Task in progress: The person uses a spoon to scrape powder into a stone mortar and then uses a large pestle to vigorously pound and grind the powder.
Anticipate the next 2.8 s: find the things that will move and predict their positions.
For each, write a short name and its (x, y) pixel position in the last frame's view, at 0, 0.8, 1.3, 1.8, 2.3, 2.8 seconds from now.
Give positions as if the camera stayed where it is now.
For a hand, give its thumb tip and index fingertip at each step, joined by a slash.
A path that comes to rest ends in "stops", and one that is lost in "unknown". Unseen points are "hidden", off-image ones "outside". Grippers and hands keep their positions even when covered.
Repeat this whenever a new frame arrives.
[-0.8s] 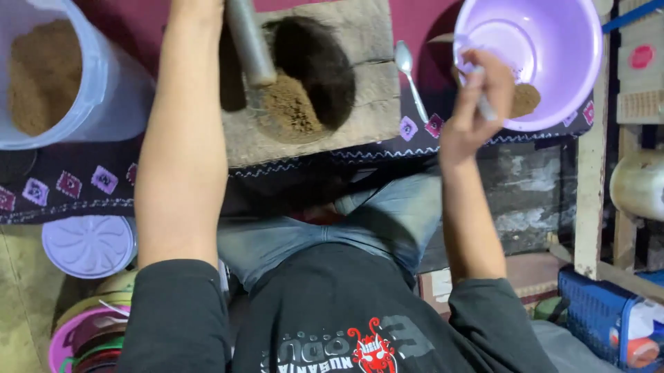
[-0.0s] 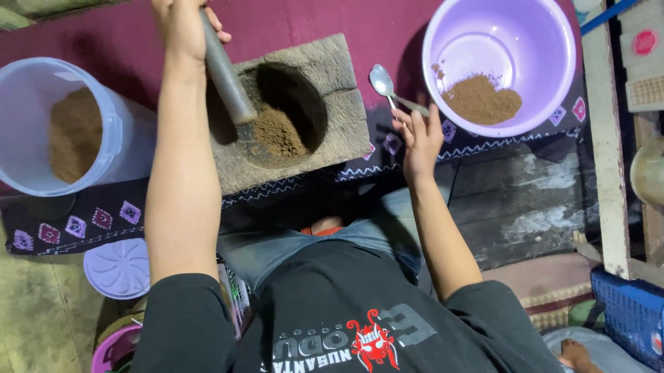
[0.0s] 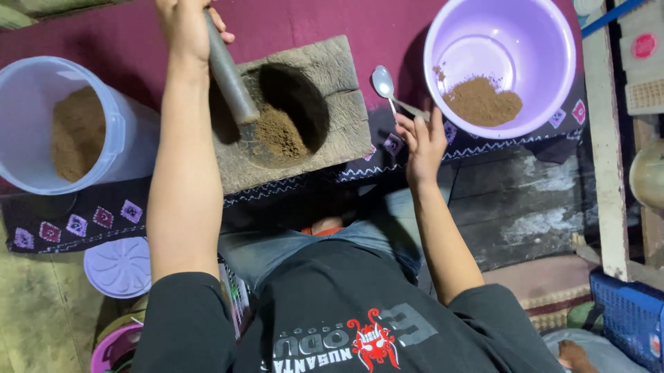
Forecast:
large dark pestle: (223, 64) (230, 69) (230, 82) (267, 169) (292, 188) (289, 184)
metal scraping spoon: (411, 109) (369, 110) (319, 112) hidden hidden hidden
left hand: outside (244, 37)/(250, 60) (198, 71)/(218, 80) (246, 100)/(213, 103) (249, 100)/(216, 94) (246, 96)/(213, 96)
right hand: (418, 117)/(428, 104) (310, 115)/(310, 77) (208, 21)/(209, 18) (331, 221)/(322, 196) (369, 247)/(343, 234) (354, 211)/(337, 219)

